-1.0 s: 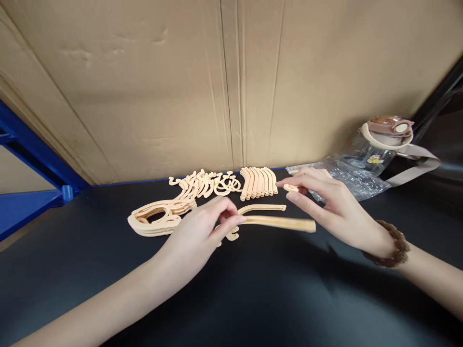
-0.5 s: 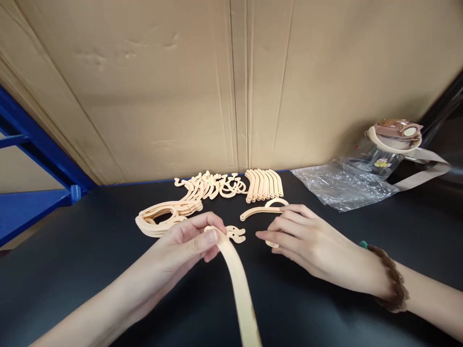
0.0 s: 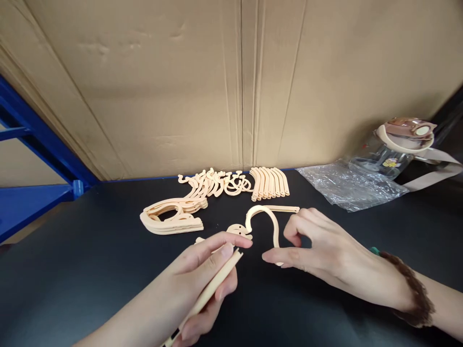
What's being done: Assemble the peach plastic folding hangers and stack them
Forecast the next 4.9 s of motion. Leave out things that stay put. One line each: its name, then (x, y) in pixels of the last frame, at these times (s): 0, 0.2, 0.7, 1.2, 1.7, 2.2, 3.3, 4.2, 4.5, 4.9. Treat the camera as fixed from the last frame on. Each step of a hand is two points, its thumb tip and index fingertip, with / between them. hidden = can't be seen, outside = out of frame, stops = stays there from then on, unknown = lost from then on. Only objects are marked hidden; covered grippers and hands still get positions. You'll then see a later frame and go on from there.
peach plastic hanger arm: (205, 297) (231, 265) (248, 268) (252, 268) (258, 271) (259, 276) (253, 265) (254, 265) (254, 262) (252, 261)
peach plastic hanger hook: (273, 218) (270, 222) (272, 214) (281, 222) (279, 224) (280, 229) (282, 223) (282, 223) (284, 221) (283, 215)
left hand: (239, 237)/(249, 248) (238, 245)/(249, 264) (243, 276)/(254, 281) (246, 274)/(267, 266) (249, 273)/(268, 267) (250, 269)/(263, 274) (248, 267)/(261, 265) (247, 264)/(259, 260) (246, 265)/(263, 255) (248, 267)/(260, 251)
right hand: (283, 255)/(266, 255) (281, 261)/(263, 261) (279, 246)/(265, 241) (278, 253)/(267, 244) (279, 255)/(277, 249) (278, 263)/(272, 256) (278, 249)/(276, 252) (272, 253)/(271, 257) (270, 253)/(270, 258) (274, 238)/(274, 244)

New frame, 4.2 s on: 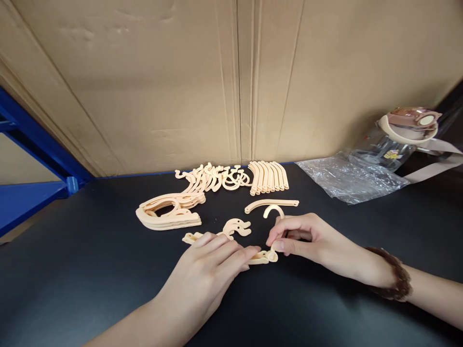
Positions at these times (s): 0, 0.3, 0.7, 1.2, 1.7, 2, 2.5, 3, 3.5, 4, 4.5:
peach plastic hanger arm: (252, 259) (252, 257) (251, 255) (260, 266) (258, 264) (257, 263) (256, 259) (257, 261) (246, 270) (233, 258) (203, 299)
peach plastic hanger hook: (281, 217) (283, 215) (281, 209) (280, 220) (279, 220) (283, 219) (284, 217) (286, 220) (276, 218) (239, 206) (234, 213)
peach plastic hanger arm: (271, 201) (271, 201) (271, 201) (271, 201) (271, 201) (271, 201) (271, 201) (271, 201) (271, 201) (279, 210) (278, 253)
left hand: (245, 259)/(258, 255) (244, 259)/(261, 249) (246, 261)/(258, 245) (248, 265)/(263, 257) (244, 261)/(262, 255) (242, 260)/(261, 254) (244, 261)/(259, 249) (244, 265)/(261, 249) (239, 275)/(263, 248) (242, 257)/(245, 223) (240, 230)/(246, 231)
right hand: (270, 247)/(270, 251) (269, 247)/(268, 252) (272, 232)/(273, 238) (271, 244)/(270, 249) (272, 248)/(274, 255) (271, 247)/(271, 252) (270, 242)/(272, 252) (272, 242)/(272, 253) (282, 234)/(269, 227) (282, 213)/(272, 208) (276, 263)/(276, 260)

